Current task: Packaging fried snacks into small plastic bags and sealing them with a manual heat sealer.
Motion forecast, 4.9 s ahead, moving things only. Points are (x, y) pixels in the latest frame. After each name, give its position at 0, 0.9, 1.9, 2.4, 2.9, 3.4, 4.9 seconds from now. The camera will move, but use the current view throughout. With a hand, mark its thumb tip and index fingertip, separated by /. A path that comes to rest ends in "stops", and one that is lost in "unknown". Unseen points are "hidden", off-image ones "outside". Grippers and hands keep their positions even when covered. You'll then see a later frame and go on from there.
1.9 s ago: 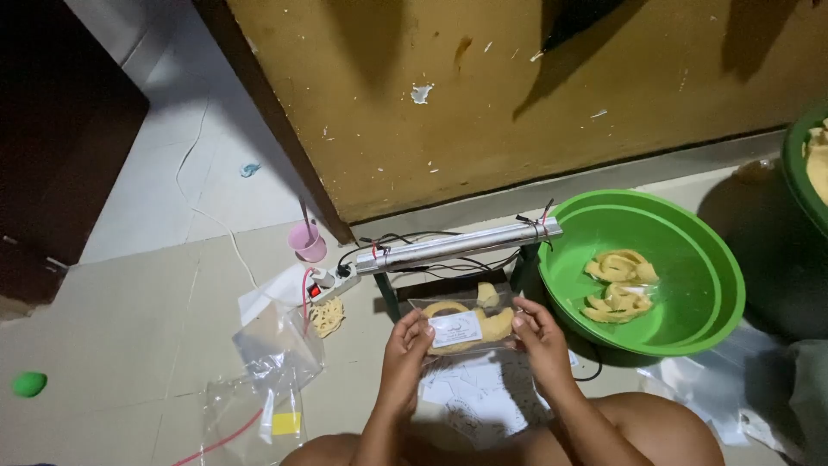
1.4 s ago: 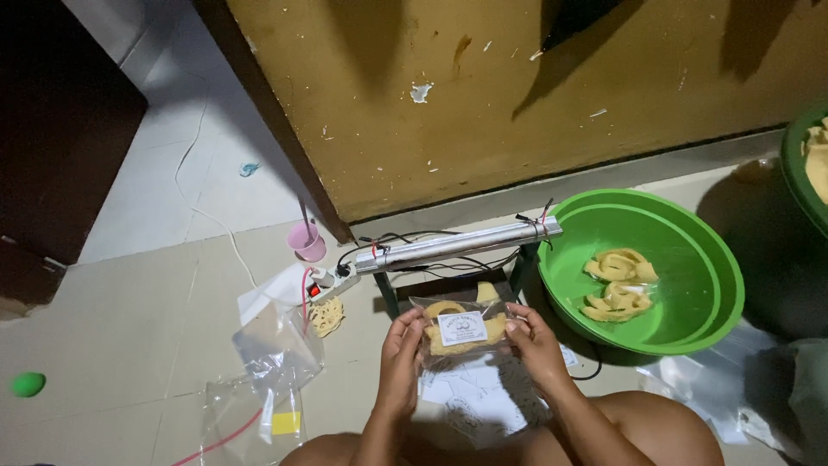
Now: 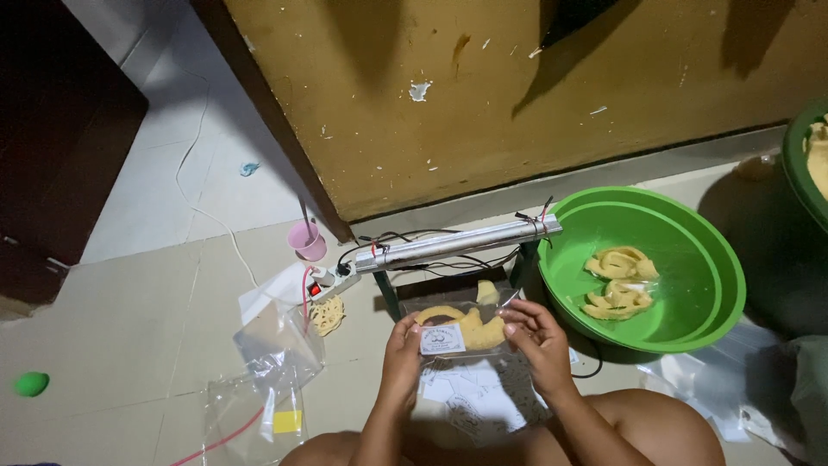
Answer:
clear bag of fried snacks with label: (461, 330) (461, 330) (463, 348) (462, 345) (457, 332) (459, 331) (458, 314)
left hand: (416, 326)/(419, 315) (426, 324)/(418, 314) (431, 326)/(422, 313) (438, 333)/(425, 315) (406, 321)/(416, 303) (401, 320)/(407, 300) (408, 316)/(419, 302)
right hand: (508, 327)/(509, 304) (509, 322)/(516, 293) (503, 323)/(499, 318) (505, 322)/(494, 318) (510, 317)/(494, 314) (518, 313)/(501, 310) (505, 326)/(504, 304)

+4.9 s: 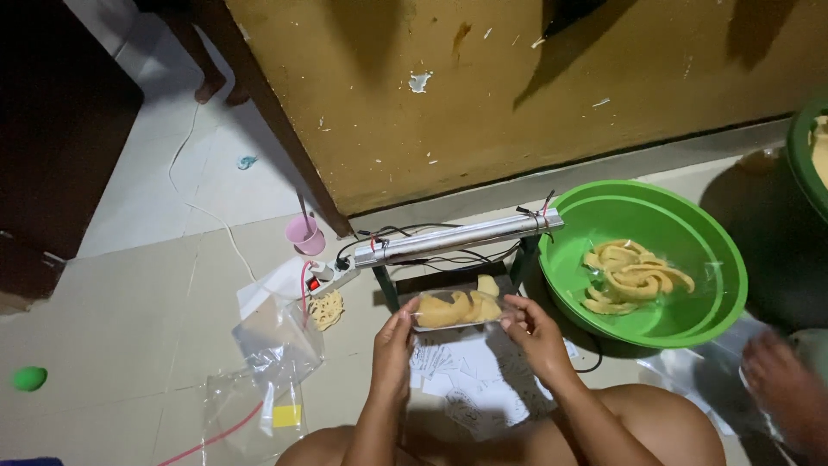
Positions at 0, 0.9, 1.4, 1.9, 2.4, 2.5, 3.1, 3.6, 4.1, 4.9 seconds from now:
clear bag of fried snacks with label: (458, 309) (470, 331) (465, 327) (467, 321) (457, 321) (455, 321) (458, 342) (460, 325) stops
left hand: (407, 311)/(418, 297) (437, 330)/(427, 308) (438, 328)/(424, 309) (433, 327)/(397, 297) (415, 316)/(404, 302) (407, 313)/(405, 300) (396, 310)/(425, 305) (419, 315)/(427, 302) stops
right hand: (505, 321)/(504, 299) (522, 305)/(510, 304) (505, 314)/(508, 296) (509, 311)/(522, 281) (496, 330)/(496, 304) (499, 325)/(496, 308) (504, 316)/(499, 313) (508, 313)/(502, 308) (522, 304)/(506, 306) (523, 303)/(504, 306)

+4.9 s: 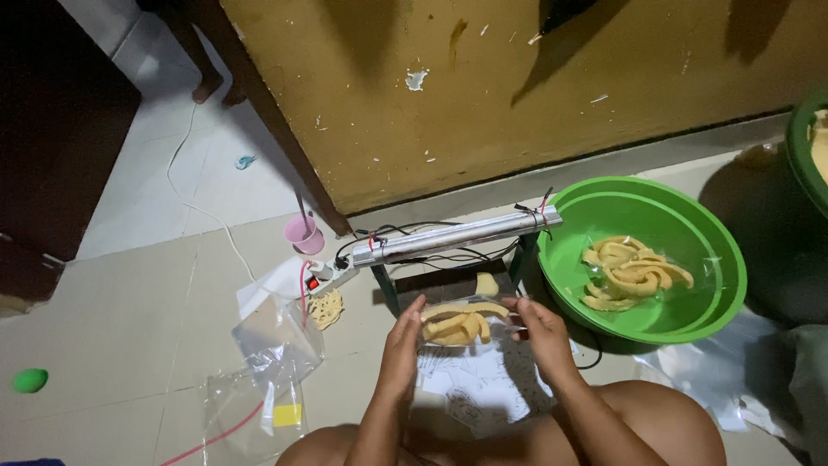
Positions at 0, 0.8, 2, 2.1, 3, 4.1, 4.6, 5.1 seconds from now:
clear bag of fried snacks with label: (463, 324) (460, 330) (457, 330) (457, 330) (464, 328) (461, 332) (467, 335) (472, 343)
left hand: (415, 313)/(424, 296) (441, 329)/(431, 311) (431, 320)/(434, 312) (423, 316)/(436, 314) (417, 314)/(428, 305) (419, 317)/(401, 303) (417, 321)/(425, 311) (430, 320)/(450, 329)
right hand: (522, 300)/(503, 304) (497, 321)/(492, 304) (493, 323)/(495, 310) (493, 323)/(494, 309) (496, 320)/(497, 308) (512, 312)/(518, 275) (521, 303)/(502, 307) (531, 353)/(531, 341)

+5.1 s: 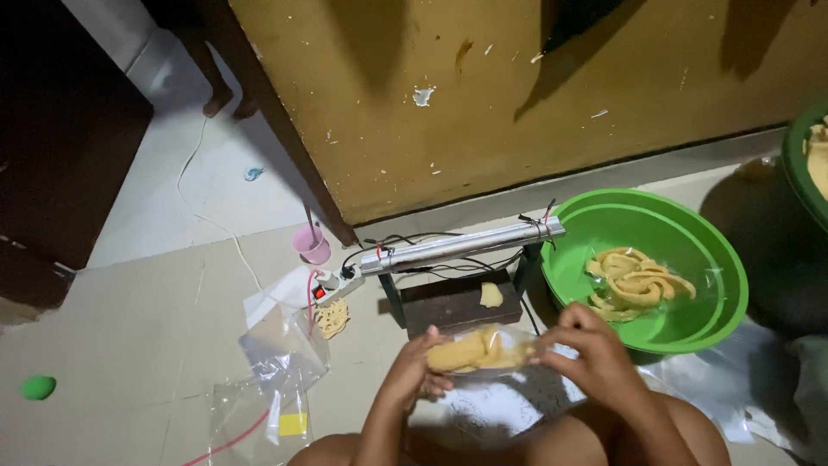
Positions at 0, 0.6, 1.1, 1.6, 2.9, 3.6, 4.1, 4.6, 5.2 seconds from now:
clear bag of curved fried snacks: (646, 281) (646, 281) (643, 273) (625, 284) (464, 387) (471, 387) (457, 382) stops
small white paper label: hidden hidden hidden hidden hidden hidden hidden (492, 361) (488, 329)
left hand: (437, 328)/(457, 337) (450, 372)/(432, 350) (456, 379)/(437, 355) (462, 381)/(445, 360) (459, 406)/(468, 354) (466, 406)/(478, 363) (470, 375)/(470, 348) (462, 356)/(458, 341) (468, 381)/(459, 342)
right hand: (537, 362)/(537, 350) outside (627, 282)/(620, 277) (671, 293)/(669, 287) (489, 379)/(488, 367) (496, 375)/(490, 370) (489, 360)/(489, 355) (506, 349)/(493, 359) (496, 327)/(493, 322)

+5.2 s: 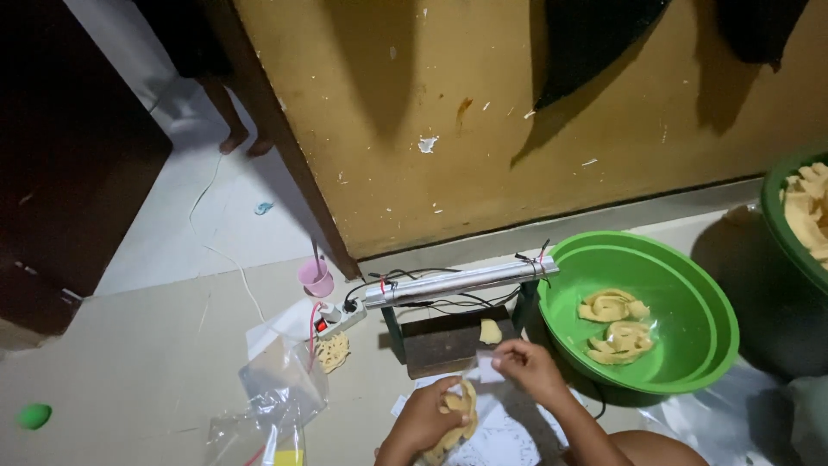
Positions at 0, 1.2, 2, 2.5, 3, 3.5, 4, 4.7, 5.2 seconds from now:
clear bag of curved fried snacks: (454, 417) (457, 406) (470, 396) (471, 406) (476, 408) (475, 421) (475, 420) (504, 422) (476, 395)
small white paper label: (489, 366) (496, 357) (490, 384) (484, 391) hidden hidden hidden hidden hidden
left hand: (469, 418)/(461, 378) (469, 409)/(460, 373) (470, 413)/(465, 373) (473, 422)/(471, 375) (474, 427)/(479, 378) (486, 453)/(478, 383) (483, 445)/(477, 385) (498, 449)/(481, 351) (456, 395)/(452, 390)
right hand: (497, 364)/(494, 359) (504, 353)/(503, 348) (501, 373)/(496, 367) (486, 384)/(479, 380) (483, 388)/(480, 384) (480, 397)/(478, 397) (483, 409)/(474, 404) (525, 366)/(514, 360) (515, 388)/(513, 380)

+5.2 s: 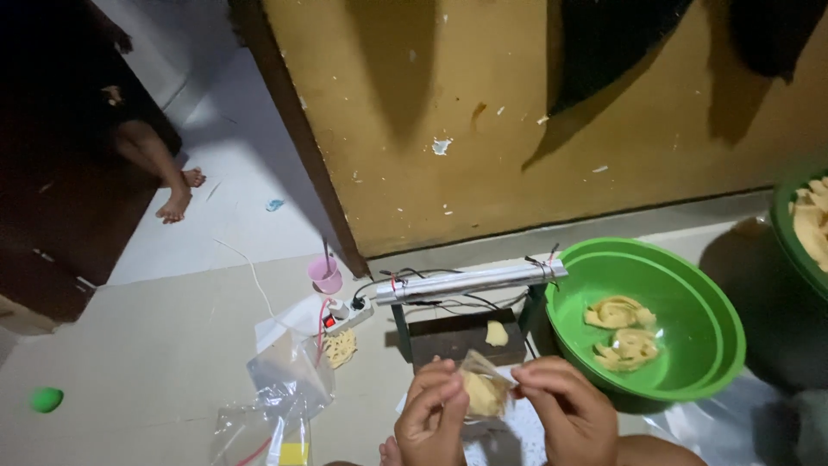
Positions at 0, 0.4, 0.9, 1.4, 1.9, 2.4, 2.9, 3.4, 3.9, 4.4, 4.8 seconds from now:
clear bag of curved fried snacks: (483, 391) (490, 416) (494, 427) (486, 410) (483, 389) (460, 370) (460, 361) (463, 361) (463, 361) (461, 352) (446, 385)
left hand: (463, 391)/(459, 385) (445, 395)/(449, 399) (450, 400)/(474, 406) (463, 390)/(466, 370) (458, 385)/(452, 382) (425, 325)/(424, 324) (423, 314)/(422, 313) (423, 315)/(423, 314) (423, 315)/(423, 313) (446, 334)/(447, 337) (412, 350)/(414, 350)
right hand: (522, 385)/(520, 377) (550, 384)/(540, 383) (543, 372)/(533, 373) (514, 374)/(508, 356) (511, 368)/(516, 366) (493, 316)/(499, 321) (490, 306)/(493, 310) (490, 305)/(497, 307) (491, 305)/(497, 307) (476, 336)/(489, 304) (539, 359)/(533, 358)

